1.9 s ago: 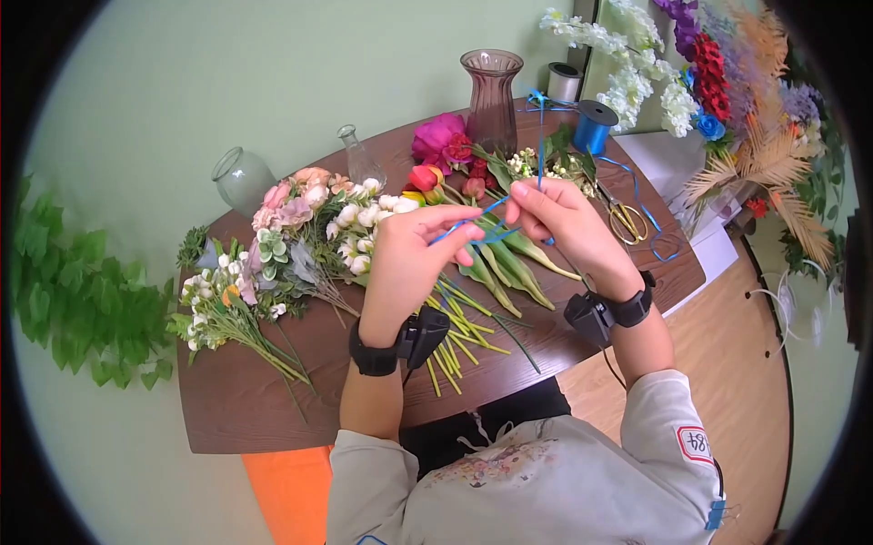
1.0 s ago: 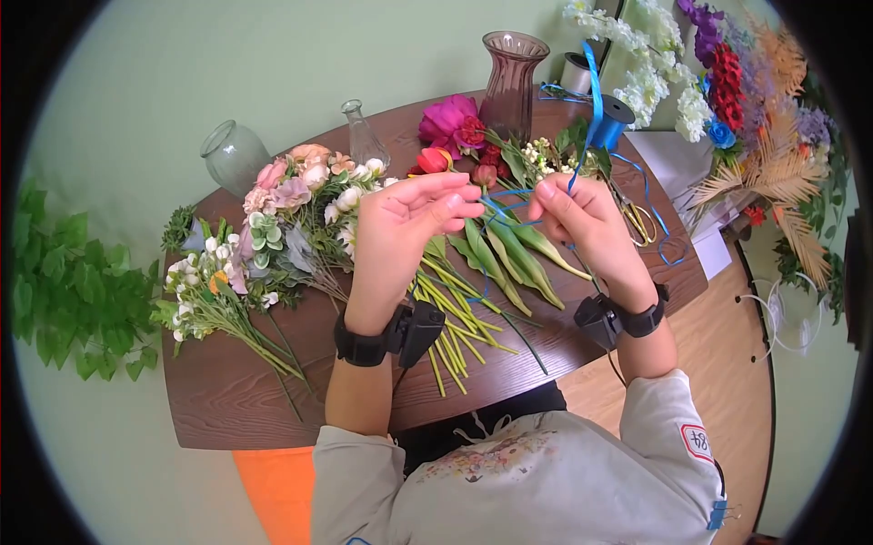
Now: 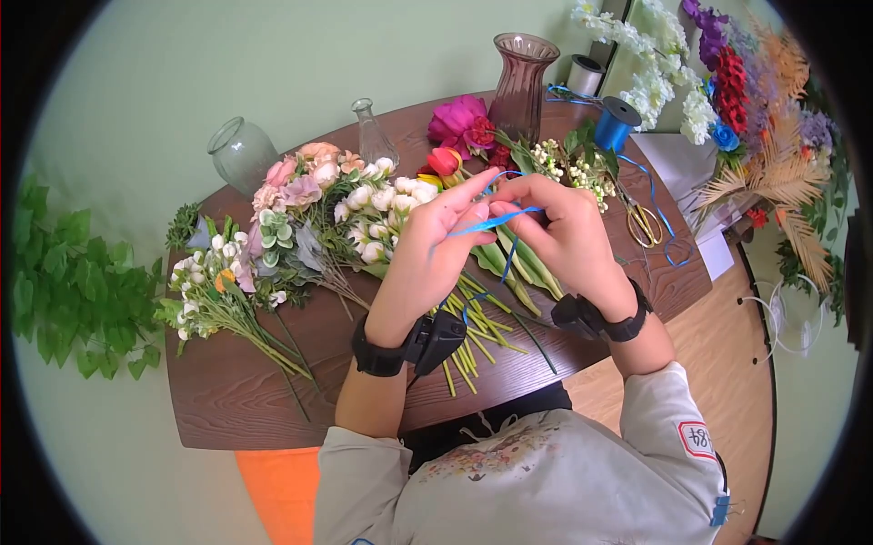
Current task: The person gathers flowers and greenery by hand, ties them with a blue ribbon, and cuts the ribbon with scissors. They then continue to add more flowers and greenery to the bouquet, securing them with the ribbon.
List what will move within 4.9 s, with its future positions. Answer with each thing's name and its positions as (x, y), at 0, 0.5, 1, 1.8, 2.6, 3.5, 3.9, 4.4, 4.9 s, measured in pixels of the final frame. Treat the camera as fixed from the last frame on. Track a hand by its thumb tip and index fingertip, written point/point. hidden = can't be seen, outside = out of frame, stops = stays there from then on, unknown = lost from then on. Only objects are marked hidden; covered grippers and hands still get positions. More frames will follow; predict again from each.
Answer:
blue ribbon: (507, 215) (493, 206) (485, 209) (485, 165) (521, 158) (492, 229) (494, 220) (491, 217) (476, 224)
left hand: (485, 203)/(496, 178) (467, 185)/(480, 185) (429, 171)/(447, 173) (369, 155)/(383, 155) (384, 182)/(391, 188) (485, 237)/(483, 231) (481, 218)/(481, 215) (472, 218)/(472, 220) (459, 195)/(466, 197)
right hand: (505, 211)/(503, 198) (505, 214)/(513, 202) (502, 212)/(506, 221) (568, 162)/(556, 177) (571, 166)/(559, 183) (496, 226)/(500, 234) (500, 215)/(497, 215) (503, 223)/(498, 227) (497, 228)/(500, 216)

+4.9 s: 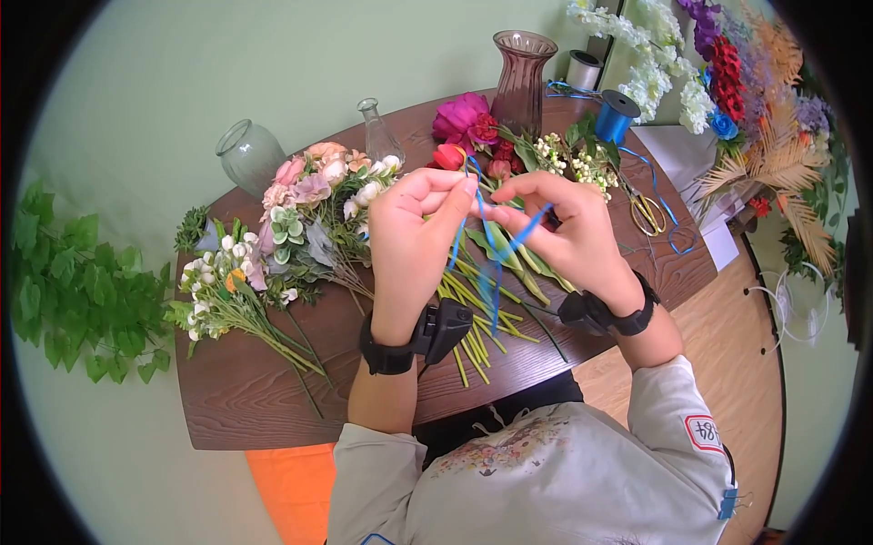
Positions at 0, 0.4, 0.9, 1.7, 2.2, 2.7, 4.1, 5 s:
left hand: (467, 181)/(473, 184) (480, 189)/(478, 183) (484, 208)/(484, 195) (485, 219)/(482, 204) (488, 224)/(484, 215) (489, 221)/(486, 207) (486, 218)/(481, 210) (489, 215)/(484, 203)

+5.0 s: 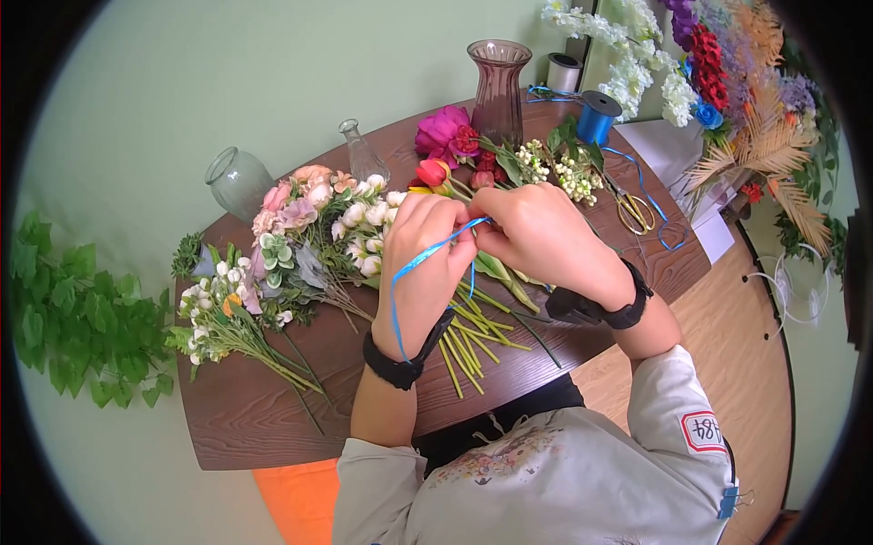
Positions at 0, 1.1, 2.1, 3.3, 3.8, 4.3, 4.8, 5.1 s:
blue ribbon: (468, 226) (465, 227) (464, 204) (469, 205) (474, 213) (472, 220) (472, 199) (467, 199)
left hand: (465, 231)/(458, 220) (465, 229)/(460, 218) (463, 225)/(453, 221) (475, 232)/(467, 223) (477, 237)/(475, 225) (483, 239)/(480, 227) (476, 234)/(465, 230) (474, 237)/(471, 245)

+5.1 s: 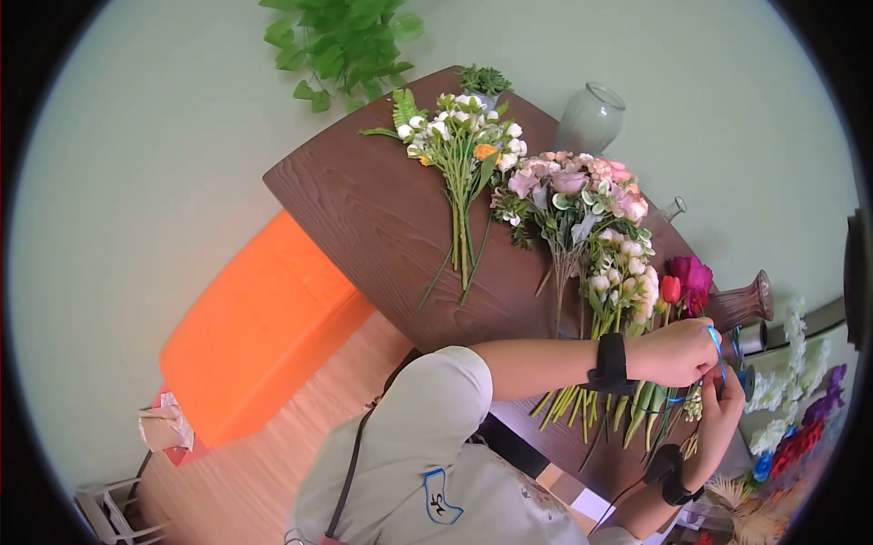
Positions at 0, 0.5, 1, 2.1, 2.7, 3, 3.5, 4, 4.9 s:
blue ribbon: (719, 354) (729, 352) (739, 339) (718, 348) (726, 361) (723, 360) (737, 375) (733, 368) (729, 339)
short blue ribbon piece: hidden hidden (724, 255) hidden (695, 378) (694, 378) (660, 429) stops
left hand: (697, 371)/(692, 372) (719, 342)/(708, 332) (684, 210)/(682, 206) (724, 324)/(720, 340) (720, 339)/(741, 312) (713, 344)/(717, 347) (714, 291)/(722, 283) (722, 375)/(736, 355) (725, 343)/(726, 340)
right hand: (709, 376)/(707, 378) (715, 375)/(714, 382) (738, 372)/(733, 376) (715, 367)/(709, 366) (727, 375)/(712, 381) (729, 370)/(710, 374) (764, 362)/(737, 353) (761, 357)/(739, 331) (727, 359)/(737, 358)

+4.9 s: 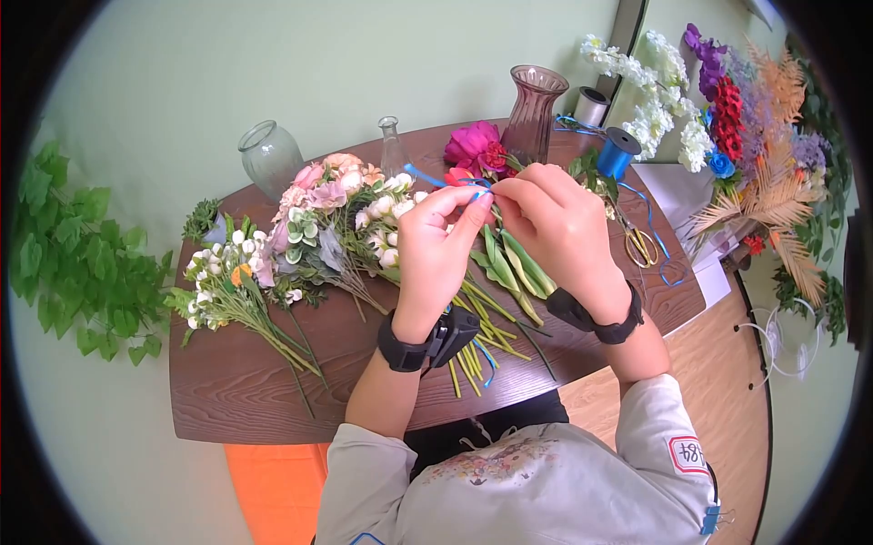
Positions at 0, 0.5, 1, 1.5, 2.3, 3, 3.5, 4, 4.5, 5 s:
blue ribbon: (484, 189) (499, 203) (495, 197) (497, 197) (501, 197) (508, 224) (510, 226) (504, 219) (510, 216) (508, 213)
left hand: (484, 198)/(488, 191) (487, 203)/(493, 199) (488, 202)/(486, 191) (488, 214)/(487, 202) (492, 222)/(491, 211) (500, 229)/(499, 217) (503, 233)/(499, 224) (500, 224)/(496, 213) (506, 227)/(500, 217) (496, 218)/(499, 209)
right hand: (508, 203)/(511, 193) (514, 207)/(519, 193) (515, 206)/(518, 192) (513, 217)/(521, 205) (512, 222)/(523, 212) (528, 221)/(520, 210) (524, 233)/(528, 223) (524, 234)/(532, 222) (517, 224)/(528, 211) (516, 224)/(522, 214)

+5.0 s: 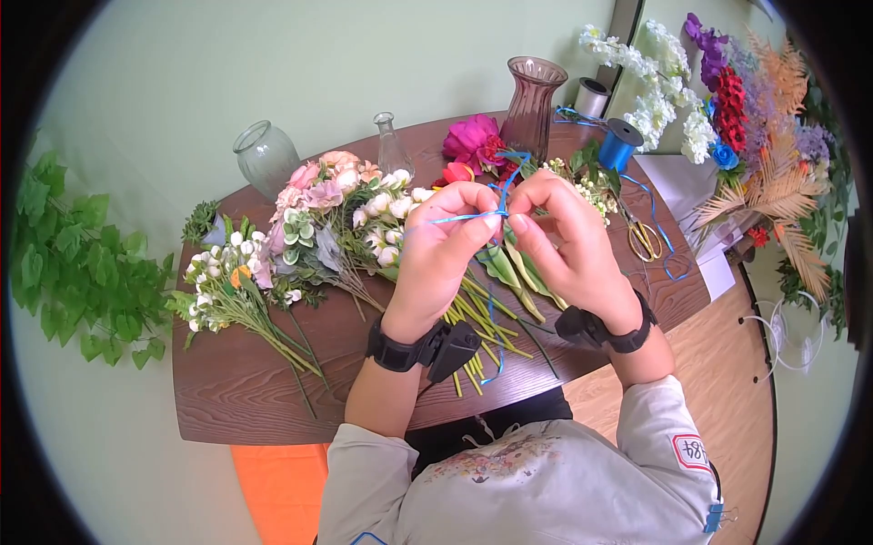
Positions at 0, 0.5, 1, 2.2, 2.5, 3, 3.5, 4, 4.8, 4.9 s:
blue ribbon: (503, 211) (501, 213) (506, 209) (504, 221) (496, 219) (499, 208) (494, 210) (491, 184) (486, 214) (487, 209)
left hand: (491, 217)/(494, 207) (468, 217)/(467, 200) (494, 240)/(488, 230) (487, 236)/(481, 226) (486, 231)/(482, 222) (480, 226)/(473, 217) (469, 227)/(462, 219) (471, 210)/(461, 202) (465, 199)/(463, 183) (482, 208)/(480, 190)
right hand: (512, 223)/(518, 212) (518, 223)/(522, 210) (517, 243)/(521, 226) (522, 225)/(523, 210) (512, 231)/(513, 214) (548, 169)/(535, 174) (538, 176)/(533, 172) (587, 177)/(656, 146) (508, 208)/(501, 196) (506, 210)/(501, 199)

